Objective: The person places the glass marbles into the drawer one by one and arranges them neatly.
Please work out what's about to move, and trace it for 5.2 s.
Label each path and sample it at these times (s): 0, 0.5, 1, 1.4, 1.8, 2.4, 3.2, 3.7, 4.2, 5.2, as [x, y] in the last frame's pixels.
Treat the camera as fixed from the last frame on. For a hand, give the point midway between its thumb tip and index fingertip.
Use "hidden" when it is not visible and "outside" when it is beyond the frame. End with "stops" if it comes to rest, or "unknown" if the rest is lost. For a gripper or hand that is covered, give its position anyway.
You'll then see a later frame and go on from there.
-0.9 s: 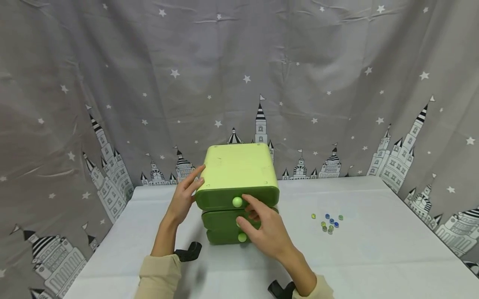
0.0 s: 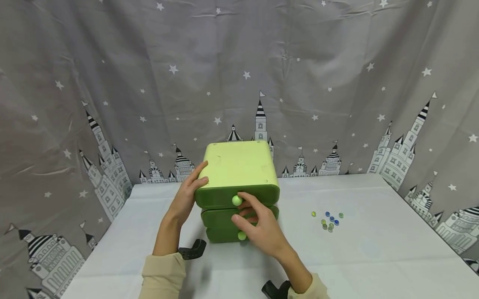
green drawer with round knob: [237, 197] [237, 197] [237, 196] [237, 196] [237, 197] [236, 204] [235, 209] [235, 214] stops
right hand: [226, 204] [226, 205] [226, 206] [226, 206] [227, 205] [229, 217] [231, 231] [232, 241] [230, 246] [267, 224]

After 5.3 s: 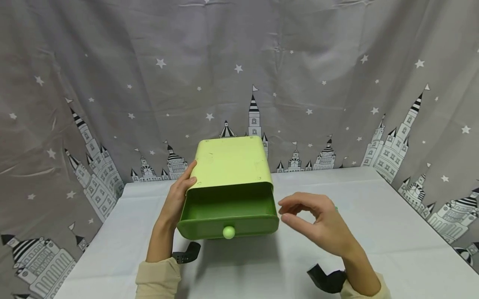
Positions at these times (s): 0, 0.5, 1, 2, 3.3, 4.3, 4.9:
right hand: [272, 213] [303, 198] [322, 195] [326, 206] [328, 209] stops

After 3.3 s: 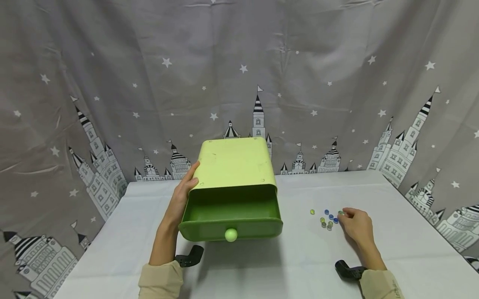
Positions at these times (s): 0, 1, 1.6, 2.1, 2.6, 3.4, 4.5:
pale green glass marble: [340, 213] [340, 213] [340, 213] [340, 212] [332, 208] [311, 191] [269, 198]
right hand: [332, 213] [332, 214] [331, 214] [331, 213] [324, 209] [304, 191] [264, 201]

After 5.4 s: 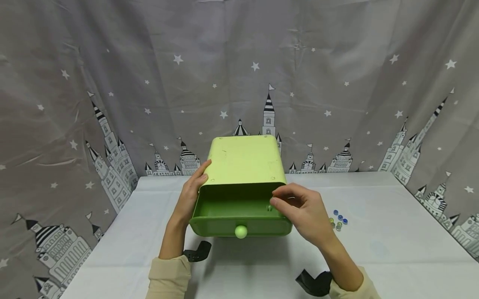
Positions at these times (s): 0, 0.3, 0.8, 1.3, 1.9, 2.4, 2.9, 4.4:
right hand: [263, 198] [263, 199] [267, 200] [272, 198] [276, 199] [289, 193] [305, 197] [326, 208]

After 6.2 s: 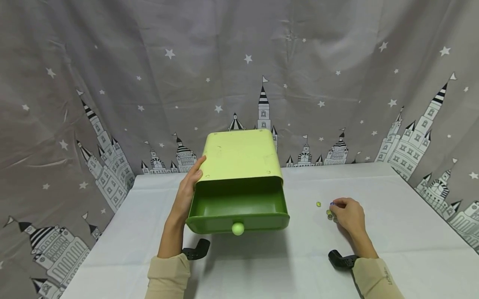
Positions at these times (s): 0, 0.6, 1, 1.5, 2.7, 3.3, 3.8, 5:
blue glass marble: [332, 203] [329, 202] [324, 197] [316, 189] [300, 183] [285, 190] [270, 195] hidden
right hand: [324, 205] [319, 203] [315, 197] [308, 189] [290, 187] [274, 193] [261, 198] [259, 199]

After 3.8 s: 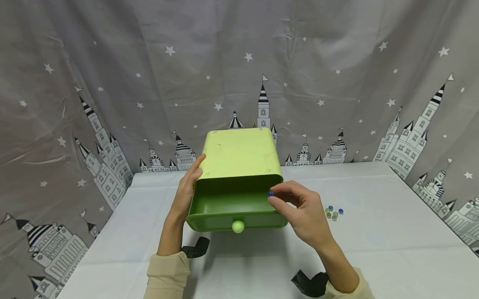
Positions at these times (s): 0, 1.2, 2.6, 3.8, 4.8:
right hand: [261, 197] [260, 197] [268, 191] [303, 177] [304, 184]

